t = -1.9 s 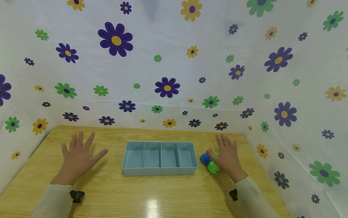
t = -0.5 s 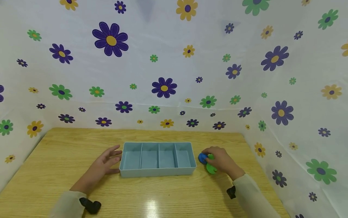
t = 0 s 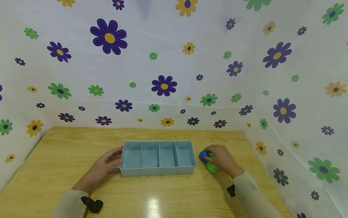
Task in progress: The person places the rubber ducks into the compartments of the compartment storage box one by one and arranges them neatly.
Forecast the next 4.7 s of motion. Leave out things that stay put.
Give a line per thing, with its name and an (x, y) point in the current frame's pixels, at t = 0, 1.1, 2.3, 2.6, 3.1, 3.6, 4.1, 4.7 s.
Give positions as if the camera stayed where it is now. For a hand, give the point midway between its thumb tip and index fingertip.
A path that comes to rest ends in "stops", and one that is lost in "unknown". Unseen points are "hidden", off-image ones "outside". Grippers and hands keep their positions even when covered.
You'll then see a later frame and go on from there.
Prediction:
blue rubber duck: (204, 156) (203, 152) (181, 140) (167, 140) (147, 143) (138, 149) (132, 155) (132, 158)
right hand: (204, 154) (204, 151) (182, 141) (169, 141) (149, 143) (138, 148) (133, 153) (133, 155)

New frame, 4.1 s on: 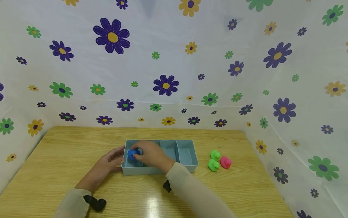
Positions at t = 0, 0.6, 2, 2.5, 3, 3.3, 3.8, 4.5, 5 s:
right hand: (134, 152) (134, 154) (176, 141) (208, 143) (216, 152) (217, 153) (216, 154) (216, 154) (218, 148)

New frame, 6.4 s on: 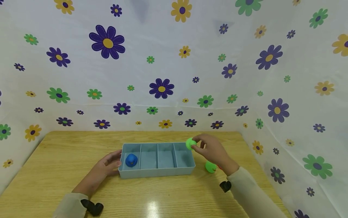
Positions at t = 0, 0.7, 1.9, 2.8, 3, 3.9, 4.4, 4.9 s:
green rubber duck: (191, 144) (170, 145) (150, 156) (148, 160) stops
right hand: (192, 143) (172, 146) (151, 155) (149, 158) (149, 158) (151, 157) (176, 147) (209, 157)

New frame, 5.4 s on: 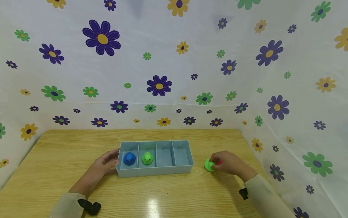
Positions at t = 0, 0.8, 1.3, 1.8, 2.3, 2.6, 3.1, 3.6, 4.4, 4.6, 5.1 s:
green rubber duck: (209, 165) (208, 164) (207, 156) (202, 148) (189, 144) (178, 145) (166, 150) (165, 157) stops
right hand: (210, 165) (209, 162) (209, 155) (203, 148) (191, 145) (180, 145) (167, 149) (166, 154) (165, 155) (167, 153) (194, 148)

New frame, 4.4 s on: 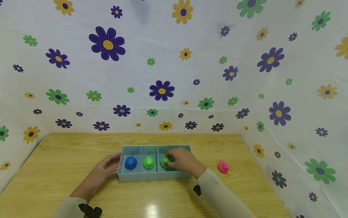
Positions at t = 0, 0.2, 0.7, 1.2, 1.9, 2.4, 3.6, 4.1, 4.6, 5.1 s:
pink rubber duck: (223, 167) (223, 167) (223, 167) (224, 167) (224, 167) (223, 167) (210, 156) (193, 151) (184, 159) (183, 161)
right hand: (167, 159) (169, 157) (196, 152) (223, 163) (222, 165) (223, 165) (211, 154) (194, 150) (184, 157) (183, 159)

